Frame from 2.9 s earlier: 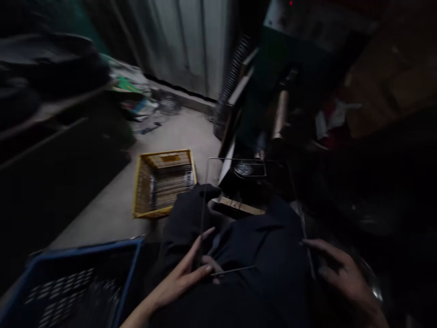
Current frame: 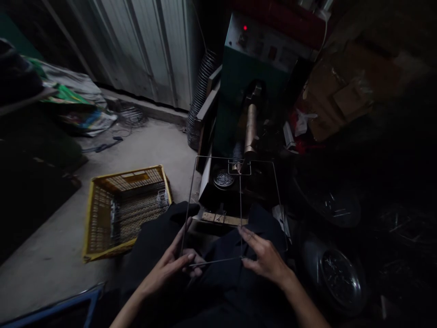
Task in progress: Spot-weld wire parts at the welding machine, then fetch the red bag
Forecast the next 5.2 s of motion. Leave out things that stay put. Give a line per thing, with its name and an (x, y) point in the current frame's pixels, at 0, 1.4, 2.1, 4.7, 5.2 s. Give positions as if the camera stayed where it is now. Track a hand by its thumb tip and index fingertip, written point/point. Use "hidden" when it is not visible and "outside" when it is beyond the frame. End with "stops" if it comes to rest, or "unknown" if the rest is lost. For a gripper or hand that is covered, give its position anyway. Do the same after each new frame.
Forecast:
rectangular wire frame: (234, 208) (234, 152) (233, 147) hidden hidden
straight wire rod: (241, 214) (238, 155) (236, 150) hidden hidden
left hand: (195, 250)/(186, 224) (205, 178)/(197, 159) (205, 171)/(197, 153) unknown
right hand: (248, 259)/(238, 228) (246, 182)/(244, 170) (245, 176)/(240, 167) (336, 262)/(333, 259) (334, 262)/(331, 261)

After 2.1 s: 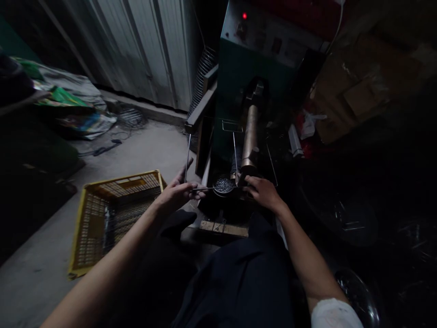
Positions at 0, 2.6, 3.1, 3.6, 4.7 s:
rectangular wire frame: (231, 155) hidden hidden (244, 234) (214, 221)
short wire piece: hidden hidden hidden (351, 264) (234, 203)
right hand: (245, 188)/(239, 177) (351, 286)/(346, 281) (347, 284)/(344, 283) (340, 260)/(337, 256) (236, 197)/(237, 201)

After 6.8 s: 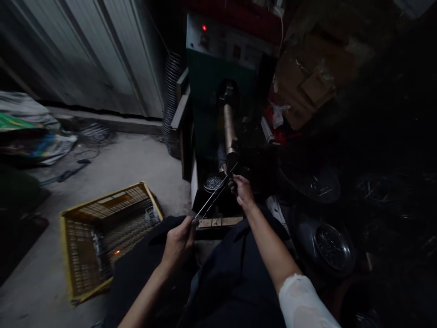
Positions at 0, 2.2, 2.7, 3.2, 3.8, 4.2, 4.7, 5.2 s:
rectangular wire frame: (214, 196) hidden (214, 195) (215, 199) (211, 200) (216, 195) (235, 181) (233, 171)
short wire piece: hidden hidden (279, 209) (226, 245) (216, 220) (207, 210) (227, 197) (227, 184)
right hand: (233, 176)/(233, 179) (330, 234)/(328, 234) (277, 216)/(274, 210) (231, 263)/(226, 245) (218, 216)/(221, 217) (207, 206)/(210, 209) (227, 194)/(229, 197) (229, 181)/(231, 184)

